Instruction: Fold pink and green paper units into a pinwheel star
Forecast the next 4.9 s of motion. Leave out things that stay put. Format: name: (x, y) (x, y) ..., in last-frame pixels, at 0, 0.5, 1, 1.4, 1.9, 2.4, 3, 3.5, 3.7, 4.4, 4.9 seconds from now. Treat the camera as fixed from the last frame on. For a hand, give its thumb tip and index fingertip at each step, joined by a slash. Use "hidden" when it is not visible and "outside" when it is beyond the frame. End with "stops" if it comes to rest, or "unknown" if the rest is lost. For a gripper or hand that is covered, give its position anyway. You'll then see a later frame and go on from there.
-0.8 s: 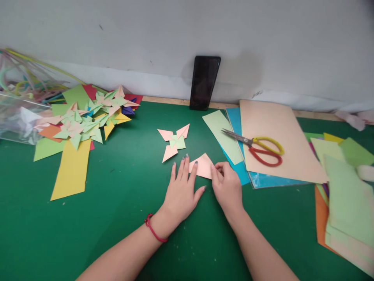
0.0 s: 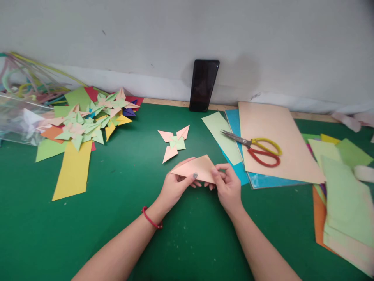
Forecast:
pink folded paper triangle: (198, 170) (194, 169) (190, 165) (189, 166) (187, 170) (194, 163) (197, 162) (199, 159) (200, 158) (200, 164) (198, 163)
left hand: (198, 173)/(195, 160) (194, 170)/(202, 188) (179, 163)/(195, 178) (178, 164)/(192, 174) (197, 175)/(199, 185) (175, 161)/(193, 177) (181, 162)/(189, 170) (173, 162)/(185, 158) (174, 163)/(189, 171) (194, 170)/(195, 167) (193, 170)/(193, 165)
right hand: (212, 170)/(213, 172) (201, 177)/(203, 175) (208, 169)/(206, 168) (208, 170)/(206, 168) (202, 176)/(202, 179) (209, 169)/(207, 173) (217, 164)/(212, 165) (222, 162)/(216, 162) (223, 162)/(217, 162) (210, 170)/(206, 165) (211, 167)/(207, 170)

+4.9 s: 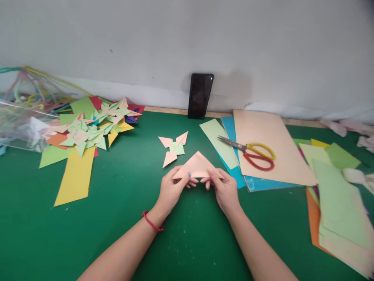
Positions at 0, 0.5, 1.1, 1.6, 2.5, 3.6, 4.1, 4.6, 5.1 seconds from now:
pink folded paper triangle: (197, 167) (200, 165) (199, 166) (188, 177) (186, 181) (189, 168) (192, 174) (189, 168) (183, 154)
scissors with red and yellow handles: (246, 151) (246, 151) (246, 151) (246, 151) (246, 151) (246, 151) (244, 150) (239, 160) (226, 183)
left hand: (192, 173)/(192, 169) (176, 166)/(184, 160) (181, 168)/(184, 160) (184, 169)/(188, 167) (186, 169)/(186, 172) (189, 170)/(194, 177) (194, 179)/(194, 183) (190, 169)/(193, 180) (188, 161)/(187, 162)
right hand: (209, 171)/(205, 174) (213, 168)/(210, 172) (212, 169)/(209, 172) (205, 176)/(202, 180) (201, 179)/(199, 185) (216, 169)/(211, 164) (261, 160)/(258, 150) (233, 166)/(234, 165) (210, 190)/(219, 194)

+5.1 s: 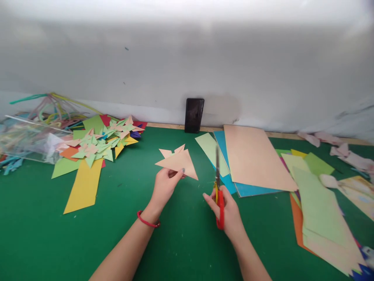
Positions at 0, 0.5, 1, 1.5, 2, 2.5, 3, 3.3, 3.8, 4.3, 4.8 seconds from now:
pink folded paper triangle: (181, 163) (190, 155) (187, 151) (191, 153) stops
scissors with red and yellow handles: (218, 187) (221, 186) (211, 197) (212, 198) (212, 198) stops
left hand: (186, 169)/(184, 170) (191, 159)/(187, 166) (189, 156)/(187, 160) (195, 163)/(192, 164) stops
right hand: (205, 195)/(213, 199) (220, 192)/(210, 190) (207, 199)/(206, 211) (207, 200)/(206, 212) (209, 199)/(206, 213) (208, 200)/(206, 214) (208, 199)/(209, 215) (208, 199)/(210, 216) (207, 201)/(212, 218) stops

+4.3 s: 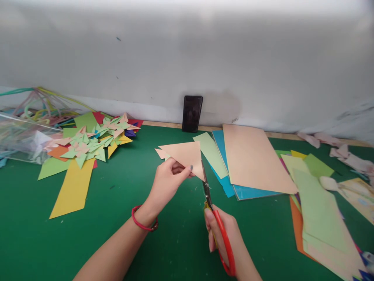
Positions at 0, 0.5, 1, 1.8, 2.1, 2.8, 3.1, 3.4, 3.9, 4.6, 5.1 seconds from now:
pink folded paper triangle: (189, 155) (189, 156) (188, 155) (191, 159) (194, 164) (195, 165) (196, 167) (197, 167) (197, 167) (196, 164) (198, 168)
left hand: (193, 167)/(190, 166) (193, 167)/(190, 165) (193, 167)/(190, 165) (191, 164)/(188, 171) (195, 170)/(193, 172) (195, 171)/(195, 175) (197, 173)/(198, 174) (198, 174)/(200, 176) (198, 173)/(199, 175) (193, 165)/(193, 171) (195, 172)/(195, 176)

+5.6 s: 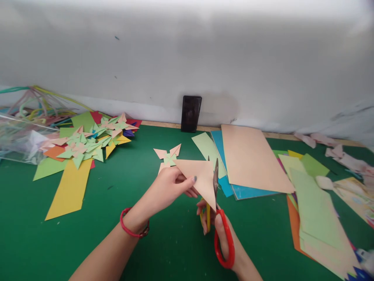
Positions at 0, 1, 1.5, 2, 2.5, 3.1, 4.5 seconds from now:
left hand: (198, 179)/(198, 188) (200, 178)/(201, 189) (199, 178)/(201, 189) (199, 178)/(202, 190) (200, 179)/(202, 191) (200, 178)/(202, 189) (202, 181)/(204, 195)
right hand: (215, 211)/(198, 205) (218, 212)/(203, 217) (218, 213)/(204, 218) (217, 213)/(206, 219) (218, 215)/(206, 221) (214, 213)/(207, 222) (217, 213)/(204, 213)

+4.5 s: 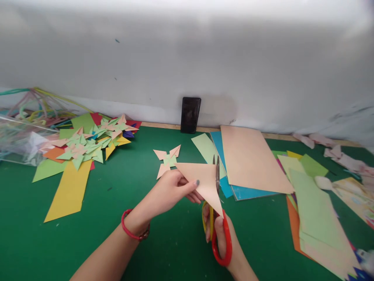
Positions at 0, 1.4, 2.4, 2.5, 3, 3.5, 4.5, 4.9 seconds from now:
pink folded paper triangle: (204, 180) (204, 180) (203, 176) (198, 173) (190, 182) (187, 177) (191, 181) (197, 190)
scissors with red and yellow handles: (218, 209) (242, 185) (242, 182) stops
left hand: (202, 182)/(204, 196) (202, 181)/(202, 193) (199, 174)/(197, 183) (196, 171)/(193, 181) (186, 178)/(187, 185) (182, 176)/(184, 183) (188, 179)/(188, 187) (196, 188)/(195, 201)
right hand: (217, 214)/(204, 214) (233, 191)/(238, 190) (224, 188)/(215, 186) (220, 183)/(210, 182) (207, 182)/(200, 191) (205, 181)/(205, 178) (221, 179)/(212, 182) (204, 184)/(203, 187)

